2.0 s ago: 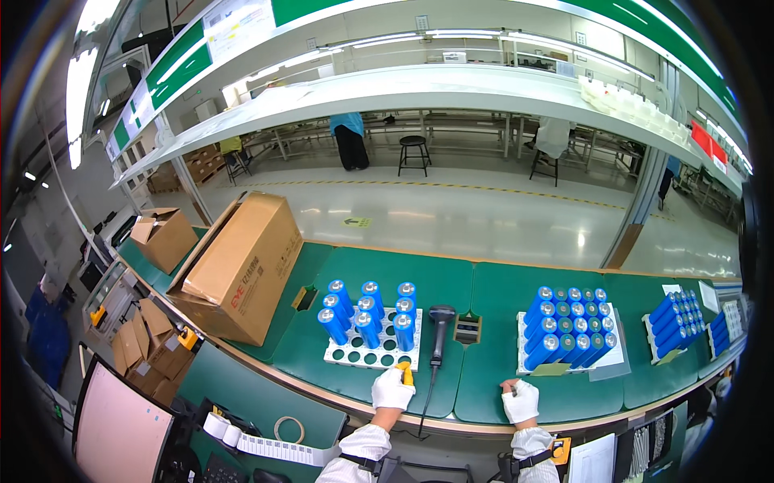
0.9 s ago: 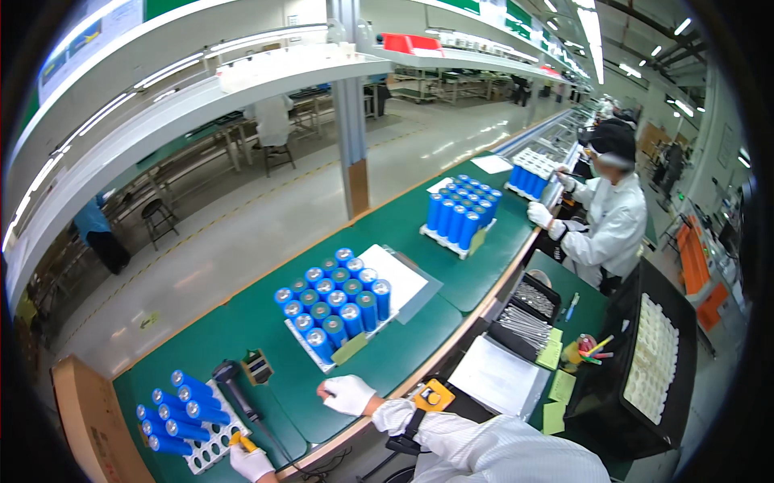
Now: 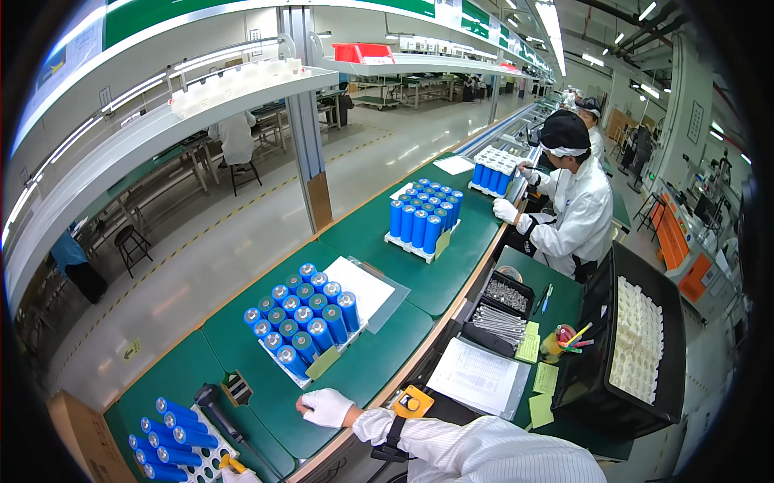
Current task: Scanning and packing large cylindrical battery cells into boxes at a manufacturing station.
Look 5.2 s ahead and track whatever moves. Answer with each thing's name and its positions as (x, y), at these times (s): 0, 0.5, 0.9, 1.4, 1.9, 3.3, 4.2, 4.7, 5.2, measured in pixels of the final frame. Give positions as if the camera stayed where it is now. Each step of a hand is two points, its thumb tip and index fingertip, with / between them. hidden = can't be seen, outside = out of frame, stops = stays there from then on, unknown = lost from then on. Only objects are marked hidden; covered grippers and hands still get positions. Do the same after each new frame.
left hand: (231, 460)/(226, 457) (229, 459)/(226, 456) (231, 459)/(227, 456) (230, 458)/(225, 457) (229, 458)/(224, 457) (233, 458)/(227, 454) (253, 452)/(245, 449) (247, 448)/(242, 448) (247, 448)/(241, 447)
right hand: (303, 410)/(304, 408) (302, 409)/(302, 407) (302, 408)/(303, 406) (302, 409)/(303, 407) (302, 409)/(302, 407) (304, 407)/(304, 405) (319, 395)/(320, 395) stops

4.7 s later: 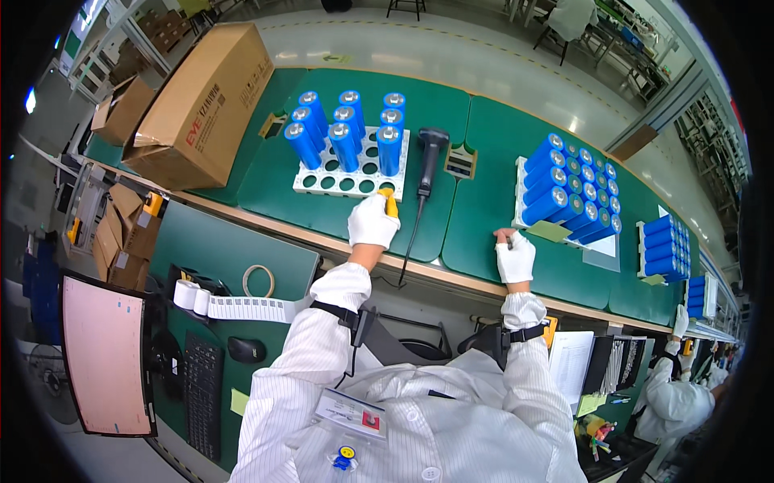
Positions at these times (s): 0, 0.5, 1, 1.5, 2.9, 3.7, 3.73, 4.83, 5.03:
large cardboard box with red logo: (200, 109) (200, 109) (200, 109) (200, 109) (200, 109) (206, 121) (206, 123) (224, 118) (226, 120)
white tray partly filled with blue cells: (350, 150) (350, 150) (350, 150) (350, 150) (372, 163) (348, 148) stops
black handheld barcode scanner: (431, 157) (431, 157) (431, 157) (431, 157) (437, 172) (415, 177) stops
left hand: (390, 203)/(385, 198) (390, 203)/(386, 196) (383, 202)/(382, 195) (383, 200)/(381, 193) (334, 202)/(332, 199) (159, 157)/(138, 147) (159, 157)/(140, 149) (149, 165)/(146, 164) (161, 154)/(165, 159)
right hand: (499, 234)/(498, 234) (500, 236)/(499, 236) (494, 236)/(494, 236) (496, 233)/(495, 234) (423, 195)/(450, 175) (306, 177)/(302, 146) (277, 181)/(270, 151) (225, 129)/(237, 125) (237, 131)/(264, 110)

